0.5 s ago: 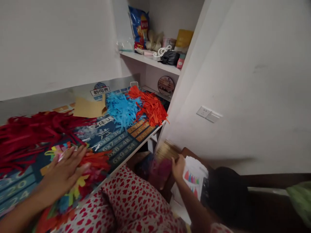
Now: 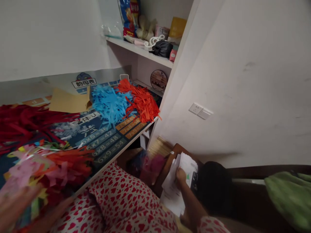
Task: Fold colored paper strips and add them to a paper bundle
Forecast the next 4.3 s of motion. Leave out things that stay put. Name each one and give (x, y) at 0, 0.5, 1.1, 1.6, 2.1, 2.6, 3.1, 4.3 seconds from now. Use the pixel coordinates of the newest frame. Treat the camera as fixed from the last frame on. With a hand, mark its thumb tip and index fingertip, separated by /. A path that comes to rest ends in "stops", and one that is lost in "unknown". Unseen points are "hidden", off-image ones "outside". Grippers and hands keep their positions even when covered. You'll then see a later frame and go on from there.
white printed packaging pouch: (179, 183) (120, 211) outside outside outside hidden hidden hidden

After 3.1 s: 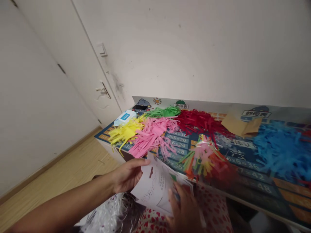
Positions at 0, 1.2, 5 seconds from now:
white printed packaging pouch: (160, 188) (167, 196) (193, 197)
left hand: (150, 162)/(154, 170) (172, 184)/(170, 183) (187, 193)/(187, 186)
right hand: (166, 208)/(167, 191) (172, 192)/(169, 194) unknown

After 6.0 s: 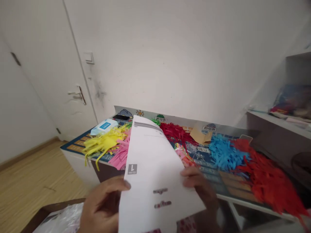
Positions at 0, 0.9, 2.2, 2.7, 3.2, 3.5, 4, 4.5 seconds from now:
white printed packaging pouch: (155, 178) (153, 167) (144, 164) (150, 151) (185, 208) (194, 202) (183, 195) (182, 193)
left hand: (133, 198)/(126, 185) (145, 200)/(142, 200) (146, 193)/(140, 190) (147, 193)/(145, 190) (184, 191)/(173, 197) (186, 186)/(188, 184) (171, 172)/(174, 178) (171, 169)/(175, 176)
right hand: (187, 185)/(184, 185) (162, 189)/(171, 187) (159, 188)/(171, 179) (166, 186)/(164, 187) (194, 199)/(196, 183) (208, 179)/(205, 185) (200, 181)/(198, 187) (196, 182)/(192, 187)

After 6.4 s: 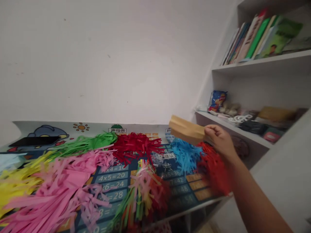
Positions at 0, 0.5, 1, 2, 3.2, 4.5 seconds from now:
tan paper envelope: (187, 130) outside (113, 229) outside outside outside
right hand: (205, 128)/(203, 128) (208, 190)/(199, 181) outside outside outside/(140, 199) outside

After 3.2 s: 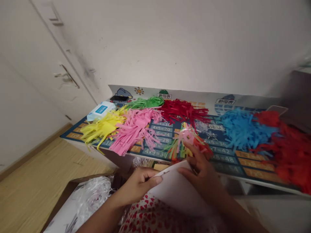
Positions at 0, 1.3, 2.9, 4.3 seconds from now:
white printed packaging pouch: (179, 190) (201, 179) hidden (168, 141)
tan paper envelope: (160, 167) (160, 167) (136, 127) (138, 126)
left hand: (162, 177)/(156, 190) (182, 182)/(181, 186) (132, 119)/(134, 110) (156, 146)/(164, 137)
right hand: (181, 166)/(183, 142) (191, 176)/(189, 181) unknown

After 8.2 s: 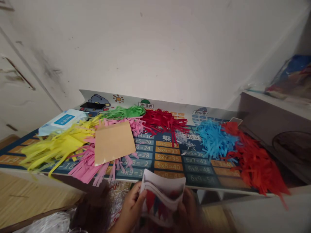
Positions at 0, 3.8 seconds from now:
right hand: (181, 199)/(181, 186) (174, 194)/(177, 184)

